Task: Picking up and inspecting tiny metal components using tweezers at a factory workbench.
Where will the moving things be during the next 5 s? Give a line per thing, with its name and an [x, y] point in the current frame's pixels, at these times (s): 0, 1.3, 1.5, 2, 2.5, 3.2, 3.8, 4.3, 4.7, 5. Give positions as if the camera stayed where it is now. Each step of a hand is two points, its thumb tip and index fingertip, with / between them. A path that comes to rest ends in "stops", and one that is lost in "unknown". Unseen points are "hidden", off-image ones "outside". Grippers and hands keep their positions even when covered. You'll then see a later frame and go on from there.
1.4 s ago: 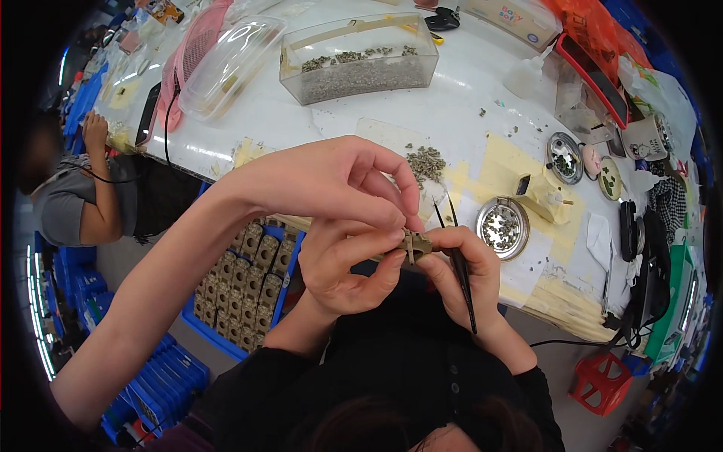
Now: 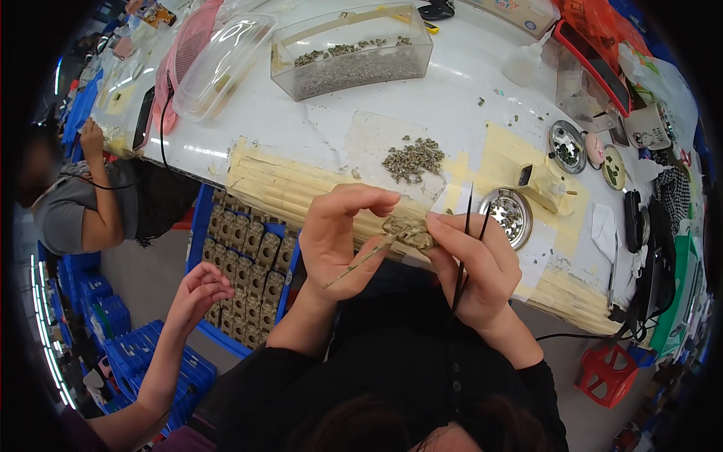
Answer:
black tweezers: [464, 258] [476, 281] [457, 285] [456, 283] [534, 276] [540, 269] [580, 273] hidden [695, 308] [694, 300]
camouflage model tank turret: [408, 232] [391, 203] [390, 204] [388, 204] [373, 206] [293, 192] [201, 187] hidden hidden hidden
left hand: [384, 232]/[374, 194] [349, 187]/[397, 156] [356, 195]/[391, 157] [355, 202]/[386, 156] [314, 186]/[390, 153] [259, 181]/[331, 137] [239, 175]/[292, 122] [521, 373]/[537, 363] [549, 399]/[568, 383] [540, 418]/[555, 406]
right hand: [426, 247]/[432, 222] [443, 341]/[459, 242] [411, 327]/[440, 259] [407, 311]/[437, 258] [550, 345]/[538, 261] [575, 319]/[547, 259] [602, 316]/[578, 249] unknown

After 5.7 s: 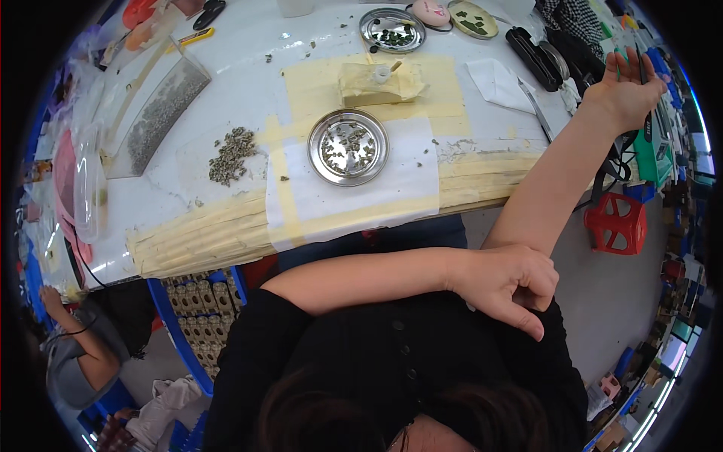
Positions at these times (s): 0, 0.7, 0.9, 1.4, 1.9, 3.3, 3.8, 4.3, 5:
black tweezers: [646, 85] [621, 65] [613, 65] [600, 55] [599, 58] hidden [402, 153] [396, 154] [407, 166]
tiny olive-grey component: hidden hidden hidden hidden hidden hidden [321, 152] [324, 160] [329, 171]
left hand: [528, 340]/[522, 309] [532, 326]/[537, 302] [528, 321]/[530, 299] [529, 315]/[533, 288] [506, 291]/[489, 293] [284, 184]/[281, 172] [289, 162]/[310, 150] [307, 162]/[328, 154] [312, 173]/[328, 165]
right hand: [661, 90]/[636, 58] [638, 77]/[615, 52] [633, 79]/[607, 52] [622, 66]/[593, 42] [617, 68]/[591, 41] [640, 87]/[611, 52] [340, 179]/[343, 167] [349, 189]/[345, 171] [344, 180]/[349, 166]

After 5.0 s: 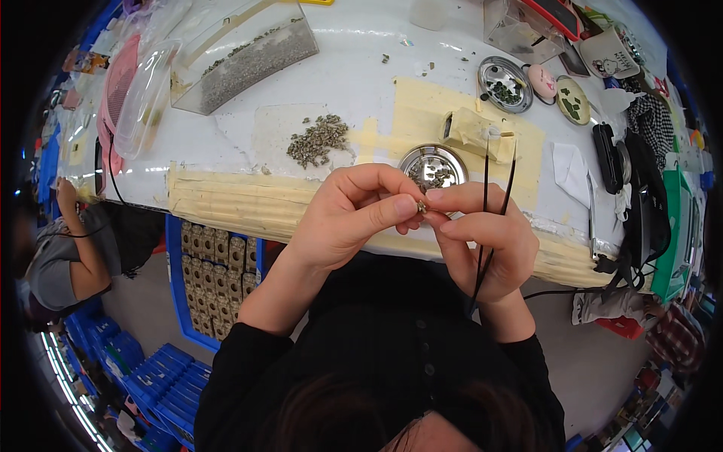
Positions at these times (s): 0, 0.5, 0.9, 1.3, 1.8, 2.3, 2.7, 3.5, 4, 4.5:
black tweezers: [489, 235] [487, 235] [486, 236] [486, 236] [490, 228] [488, 216] [487, 206] [486, 205] [488, 222] [487, 218]
tiny olive-grey component: [421, 207] [420, 213] [421, 215] [420, 217] [420, 199] [421, 195] [420, 191] [418, 195] [419, 203] [418, 202]
left hand: [405, 201]/[419, 198] [405, 206]/[415, 204] [407, 213]/[414, 205] [407, 216]/[411, 209] [399, 195]/[412, 198] [404, 196]/[413, 189] [403, 204]/[406, 187] [402, 204]/[401, 190] [403, 214]/[411, 197] [401, 210]/[402, 197]
right hand: [428, 218]/[446, 217] [427, 225]/[443, 223] [428, 224]/[443, 225] [428, 223]/[443, 224] [432, 211]/[447, 210] [432, 205]/[447, 198] [434, 198]/[448, 191] [432, 200]/[447, 191] [429, 212]/[445, 210] [426, 212]/[446, 207]

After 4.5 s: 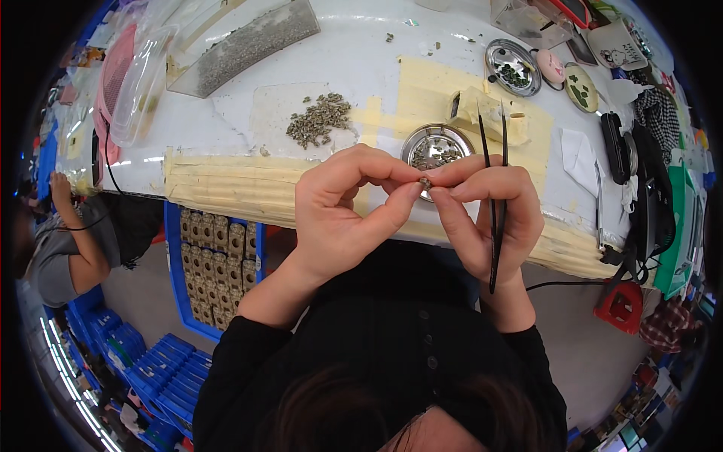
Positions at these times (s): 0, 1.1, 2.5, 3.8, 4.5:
black tweezers: [497, 201] [490, 187] stops
right hand: [433, 193]/[455, 188] [438, 182]/[454, 171] stops

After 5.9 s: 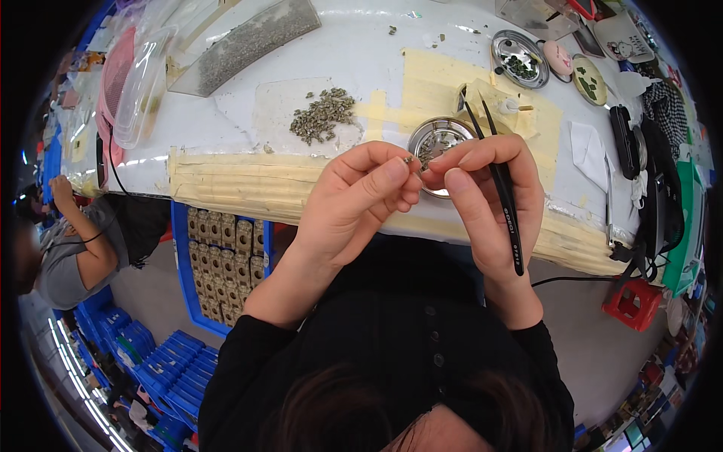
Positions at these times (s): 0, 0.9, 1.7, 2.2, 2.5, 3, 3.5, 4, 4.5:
black tweezers: [500, 183] [513, 188] [504, 198] [500, 195] [499, 196] [499, 193] [497, 190] [498, 195] [497, 199]
tiny olive-grey component: [408, 160] [408, 151] [434, 186] [433, 193] [431, 190] stops
left hand: [390, 163]/[406, 159] [390, 154]/[412, 161] [420, 192]/[418, 176] [420, 200]/[417, 185] [413, 196]/[412, 182] [413, 195]/[413, 181] [412, 194]/[411, 180] [415, 197]/[416, 180] [415, 198]/[417, 185]
right hand: [451, 174]/[463, 160] [462, 176]/[473, 157] [448, 189]/[466, 173] [446, 189]/[462, 174] [444, 188]/[462, 173] [445, 187]/[460, 171] [444, 184]/[461, 169] [444, 187]/[458, 174] [438, 192]/[453, 176]

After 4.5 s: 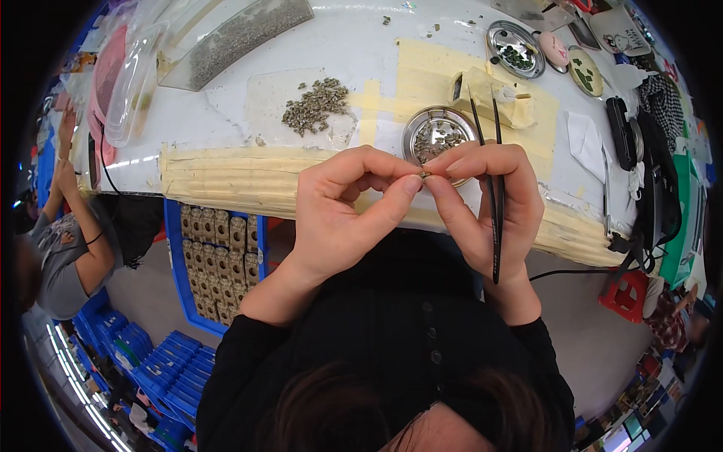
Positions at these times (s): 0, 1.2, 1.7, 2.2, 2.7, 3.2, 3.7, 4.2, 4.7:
black tweezers: [495, 188] [523, 201] [506, 196] [505, 184] [482, 210] [551, 173] [544, 170] [543, 193] [527, 212]
tiny olive-grey component: [424, 175] [411, 174] [413, 162] [415, 162] [416, 162] [408, 165] [405, 164] [411, 161] [418, 166]
tiny grey component: hidden hidden hidden hidden hidden [502, 161] [522, 165] [468, 157] hidden
left hand: [411, 188]/[413, 174] [401, 180]/[401, 181] [401, 166]/[403, 167] unknown
right hand: [435, 181]/[450, 164] [530, 213]/[509, 146] [459, 173]/[470, 146] [456, 165]/[466, 140] [443, 178]/[453, 151] [571, 167]/[527, 154] [561, 154]/[542, 154] [521, 173]/[498, 162] [472, 184]/[482, 163]

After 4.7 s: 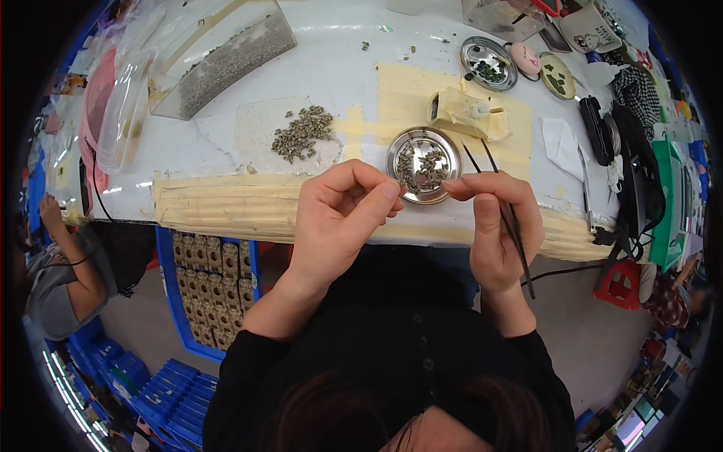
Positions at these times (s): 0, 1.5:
black tweezers: [506, 219] [466, 229]
tiny olive-grey component: [402, 185] [416, 198]
right hand: [454, 198]/[461, 178] [422, 207]/[439, 204]

